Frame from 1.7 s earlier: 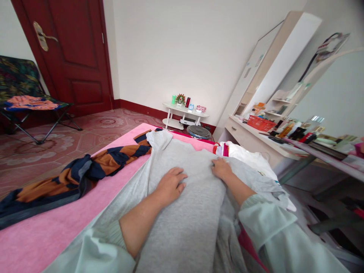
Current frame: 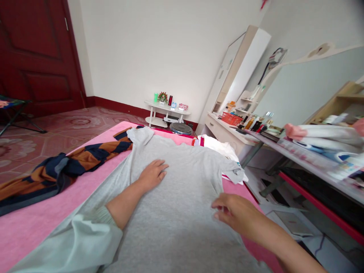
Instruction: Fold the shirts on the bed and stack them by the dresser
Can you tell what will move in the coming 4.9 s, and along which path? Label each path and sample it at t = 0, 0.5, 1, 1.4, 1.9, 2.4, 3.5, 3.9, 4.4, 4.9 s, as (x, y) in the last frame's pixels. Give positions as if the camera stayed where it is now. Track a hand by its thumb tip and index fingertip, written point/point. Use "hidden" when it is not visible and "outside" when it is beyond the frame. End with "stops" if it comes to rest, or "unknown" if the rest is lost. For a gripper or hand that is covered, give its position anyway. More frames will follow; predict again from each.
light grey t-shirt: (173, 201) (166, 196) (153, 198) (152, 197) (157, 193) (160, 192) (162, 194) (162, 194) (172, 188) (171, 184)
left hand: (165, 172)/(169, 166) (165, 173)/(168, 166) (122, 159)/(121, 156) (111, 171)/(104, 176) (128, 150)/(125, 146) (139, 136)/(140, 130) (158, 141)/(162, 137) (160, 148)/(160, 135) (160, 147)/(159, 146) (157, 137)/(159, 137)
right hand: (219, 215)/(212, 211) (172, 169)/(174, 161) (173, 169)/(174, 162) (173, 169)/(175, 161) (171, 170)/(175, 161) (171, 169)/(175, 161) (171, 170)/(175, 161) (171, 169)/(175, 161) (193, 149)/(196, 142) (196, 143)/(196, 141)

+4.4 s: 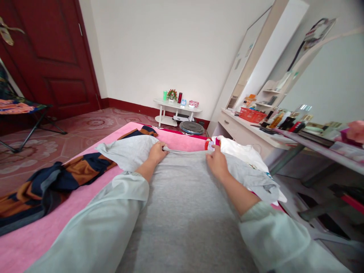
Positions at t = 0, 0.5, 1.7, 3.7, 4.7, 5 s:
light grey t-shirt: (182, 205) (181, 200) (174, 221) (172, 240) (167, 218) (167, 218)
left hand: (167, 152)/(167, 151) (164, 141)/(166, 140) unknown
right hand: (208, 155)/(211, 147) (211, 147)/(211, 145) (190, 187)/(193, 174) outside (175, 178)/(176, 166) (176, 177)/(180, 166)

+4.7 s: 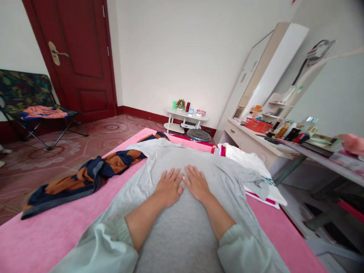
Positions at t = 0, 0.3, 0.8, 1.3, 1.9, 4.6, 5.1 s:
light grey t-shirt: (182, 205) (182, 205) (177, 202) (177, 200) (178, 204) (193, 210) (192, 212)
left hand: (185, 186)/(185, 175) (174, 174)/(174, 163) (150, 157)/(145, 147) (150, 150)/(144, 143) (161, 142)/(162, 134) unknown

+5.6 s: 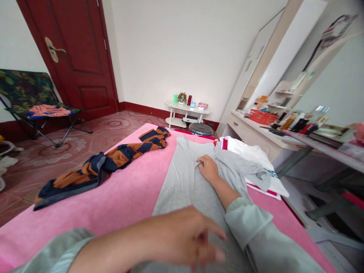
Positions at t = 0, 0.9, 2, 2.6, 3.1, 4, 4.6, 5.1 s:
right hand: (202, 164)/(198, 162) (209, 149)/(213, 142) (196, 147)/(196, 149) (193, 145)/(194, 143) (184, 141)/(185, 135) (185, 146)/(186, 147) (186, 146)/(188, 144) (186, 148)/(185, 146)

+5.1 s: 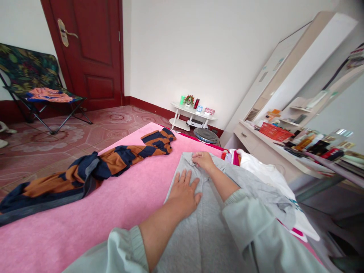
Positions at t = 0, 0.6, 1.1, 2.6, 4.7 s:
light grey t-shirt: (205, 214) (204, 212) (203, 212) (215, 236) (206, 230)
right hand: (194, 157)/(193, 155) (198, 152)/(197, 148) (206, 156)/(207, 154) (270, 170)/(272, 162) outside

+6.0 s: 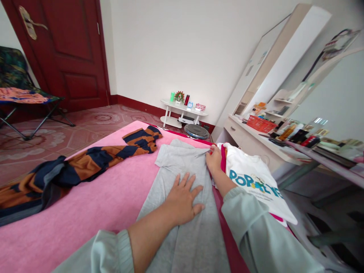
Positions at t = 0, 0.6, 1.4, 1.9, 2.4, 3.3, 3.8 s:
light grey t-shirt: (185, 205) (185, 204) (178, 212) (174, 209) (185, 212) (180, 208) (185, 210)
left hand: (205, 207)/(203, 187) (205, 208)/(205, 190) (166, 165)/(164, 155) (161, 161)/(161, 153) (189, 187)/(198, 193) (171, 168)/(177, 168) (182, 173)/(187, 173)
right hand: (210, 154)/(210, 148) (208, 152)/(207, 152) (195, 168)/(201, 162) (198, 170)/(197, 165) (207, 165)/(205, 162) (186, 161)/(187, 152) (201, 159)/(201, 155)

